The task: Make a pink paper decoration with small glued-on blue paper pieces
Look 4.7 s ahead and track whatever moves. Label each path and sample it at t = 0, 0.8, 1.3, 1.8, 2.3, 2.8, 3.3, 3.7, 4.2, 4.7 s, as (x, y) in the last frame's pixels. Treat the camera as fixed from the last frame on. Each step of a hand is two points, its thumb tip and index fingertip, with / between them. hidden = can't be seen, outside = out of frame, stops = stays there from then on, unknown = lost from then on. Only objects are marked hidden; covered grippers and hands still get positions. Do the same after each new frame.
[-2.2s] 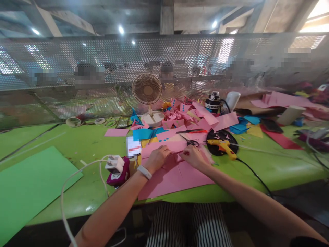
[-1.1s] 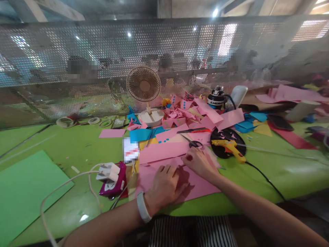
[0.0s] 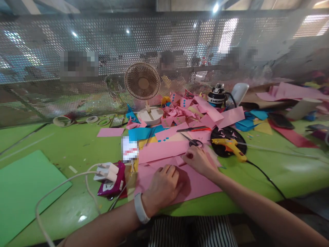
left hand: (184, 183)/(179, 176) (189, 186)/(180, 174) (189, 185)/(180, 176) (189, 183)/(180, 173) (188, 181)/(181, 172) (190, 182)/(181, 172) (188, 182)/(181, 170) (188, 181)/(182, 171) (190, 183)/(183, 172) (191, 183)/(182, 172)
right hand: (186, 156)/(188, 159) (185, 157)/(187, 161) (186, 156)/(187, 160) (185, 156)/(187, 160) (186, 157)/(187, 160) (186, 165)/(180, 157) (188, 176)/(181, 163) (187, 176)/(181, 163) (188, 175)/(182, 164) (193, 158)/(192, 158)

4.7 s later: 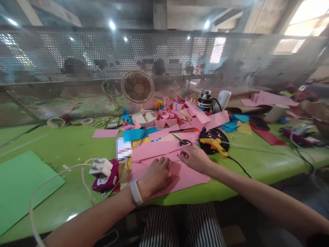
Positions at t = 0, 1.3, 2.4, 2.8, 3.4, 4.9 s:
left hand: (179, 177)/(171, 168) (178, 164)/(168, 171) (178, 163)/(170, 171) (179, 165)/(170, 170) (168, 159)/(160, 170) (161, 165)/(166, 156)
right hand: (181, 155)/(182, 155) (178, 163)/(183, 161) (177, 163)/(183, 161) (176, 164)/(184, 162) (182, 164)/(190, 164) (172, 161)/(168, 162)

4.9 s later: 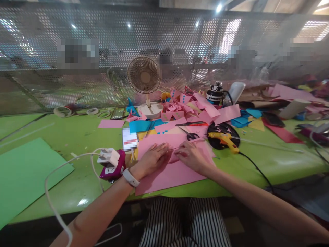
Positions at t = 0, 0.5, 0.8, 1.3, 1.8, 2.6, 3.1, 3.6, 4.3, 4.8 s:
left hand: (168, 157)/(173, 148) (167, 157)/(173, 149) (173, 168)/(178, 159) (173, 166)/(177, 157) (176, 171)/(179, 156) (178, 176)/(180, 154) (177, 175)/(179, 150) (180, 181)/(179, 157) (181, 179)/(178, 157) (175, 181)/(174, 160)
right hand: (179, 154)/(175, 155) (174, 165)/(175, 154) (178, 160)/(177, 155) (185, 158)/(179, 153) (186, 159)/(178, 152) (185, 160)/(178, 152) (185, 163)/(179, 155) (185, 164)/(178, 155) (184, 167)/(177, 156) (183, 168)/(177, 156)

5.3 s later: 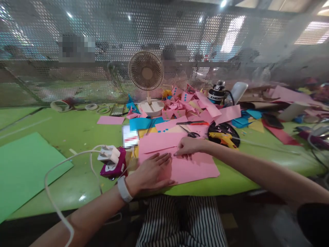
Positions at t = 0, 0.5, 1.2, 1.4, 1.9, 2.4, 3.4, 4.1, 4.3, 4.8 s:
folded pink paper piece: (168, 145) (169, 145) (172, 145) (173, 145) (172, 146) (171, 142) (173, 141) (173, 142) (176, 142) (178, 144)
left hand: (174, 185)/(174, 159) (174, 184)/(174, 160) (175, 158)/(167, 157) (181, 157)/(169, 166) (173, 159)/(162, 169) (167, 143)/(158, 154) (177, 140)/(178, 141) (173, 134)/(173, 136) (175, 136)/(175, 139) (180, 139)/(177, 137)
right hand: (175, 156)/(183, 159) (179, 160)/(186, 157) (180, 158)/(188, 157) (180, 158)/(188, 156) (180, 158)/(188, 157) (180, 139)/(183, 139) (181, 141)/(176, 139) (189, 137)/(179, 138) (187, 138)/(180, 137) (186, 137)/(182, 137)

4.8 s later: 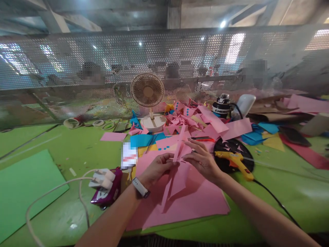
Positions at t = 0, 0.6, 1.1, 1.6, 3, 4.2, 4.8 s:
folded pink paper piece: (178, 168) (181, 170) (181, 170) (178, 170) (178, 173) (184, 169) (185, 169)
left hand: (179, 163)/(177, 159) (183, 169)/(184, 162) (183, 167)/(183, 160) (179, 161)/(175, 163) (180, 163)/(174, 164) (184, 166)/(185, 162) (188, 163)/(186, 165)
right hand: (187, 160)/(183, 159) (188, 157)/(184, 157) (188, 159)/(183, 158) (187, 161)/(183, 160) (187, 168)/(182, 160) (189, 157)/(188, 155) (189, 156)/(189, 154)

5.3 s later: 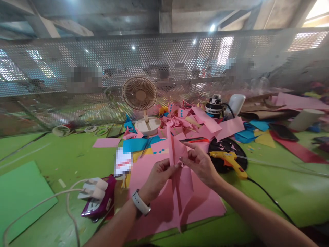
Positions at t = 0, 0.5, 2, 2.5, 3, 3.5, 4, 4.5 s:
folded pink paper piece: (179, 174) (179, 175) (176, 183) (175, 185) (177, 183) (178, 184) (180, 177) (178, 173)
left hand: (181, 165)/(182, 168) (181, 165)/(172, 173) (180, 171)/(179, 175) (178, 173)/(179, 172) (174, 169)/(175, 174) (174, 175)/(176, 178) (175, 171)/(171, 178) (174, 167)/(173, 172)
right hand: (183, 159)/(183, 144) (182, 160)/(181, 146) (183, 168)/(180, 146) (181, 168)/(179, 146) (183, 165)/(180, 146) (183, 166)/(179, 147) (191, 154)/(186, 150) (182, 167)/(179, 165)

